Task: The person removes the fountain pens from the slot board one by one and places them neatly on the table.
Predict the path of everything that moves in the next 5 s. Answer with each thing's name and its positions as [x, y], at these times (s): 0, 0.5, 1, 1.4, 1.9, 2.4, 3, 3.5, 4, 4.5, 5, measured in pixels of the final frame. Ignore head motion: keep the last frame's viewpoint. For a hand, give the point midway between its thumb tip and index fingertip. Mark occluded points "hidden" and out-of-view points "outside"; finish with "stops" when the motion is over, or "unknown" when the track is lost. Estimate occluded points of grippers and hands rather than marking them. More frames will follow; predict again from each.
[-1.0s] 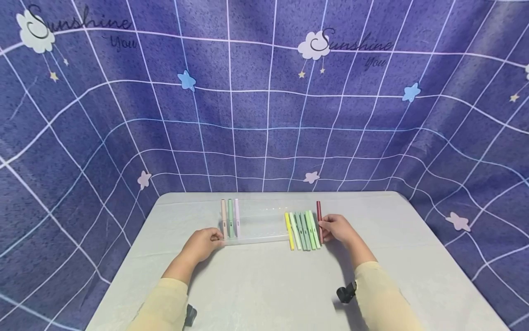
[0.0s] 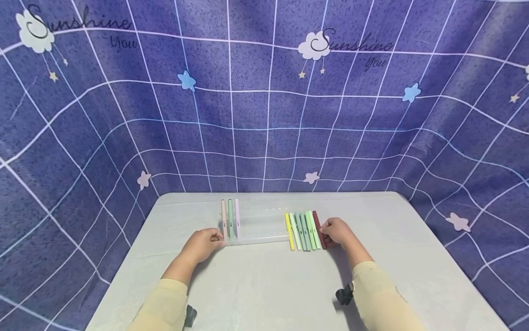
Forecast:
lilac fountain pen: [237, 219] [237, 219] [237, 219] [237, 219] [237, 219] [237, 219] [238, 219] [247, 212] [271, 211] [301, 211] [320, 215]
right hand: [316, 232] [316, 230] [298, 214] [280, 218] [258, 220] [239, 222] [231, 225] [240, 215] [264, 214] [294, 213] [313, 218]

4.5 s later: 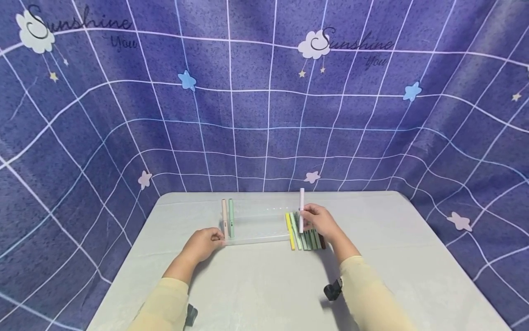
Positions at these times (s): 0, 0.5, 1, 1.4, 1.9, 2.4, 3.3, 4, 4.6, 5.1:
lilac fountain pen: [302, 211] [321, 215] [326, 227] stops
right hand: [295, 212] [314, 217] [320, 229] [320, 230] [321, 231] [323, 221] [273, 214] [245, 220] [226, 224] [228, 221]

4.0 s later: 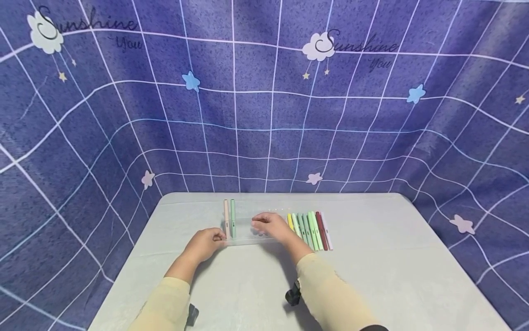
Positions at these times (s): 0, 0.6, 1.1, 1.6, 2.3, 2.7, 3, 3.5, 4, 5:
mint green fountain pen: [233, 220] [234, 219] [236, 216] [252, 214] [282, 214] [304, 215] [320, 214] [334, 226] [332, 230] [332, 231]
right hand: [247, 221] [228, 225] [231, 222] [247, 218] [276, 216] [299, 217] [314, 217] [328, 227] [328, 234] [331, 226]

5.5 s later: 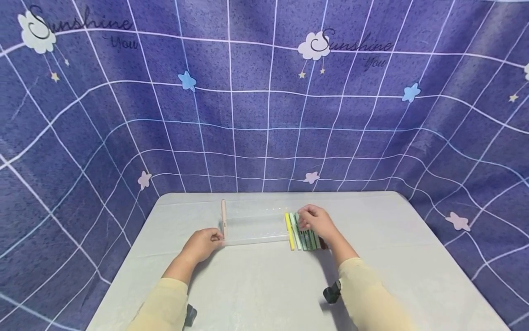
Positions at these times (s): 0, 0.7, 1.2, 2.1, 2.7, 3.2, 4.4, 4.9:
peach fountain pen: [225, 220] [225, 220] [225, 220] [235, 216] [264, 217] [280, 216] [329, 220] [337, 227]
right hand: [294, 213] [240, 220] [220, 225] [230, 219] [258, 219] [275, 218] [323, 222] [332, 229]

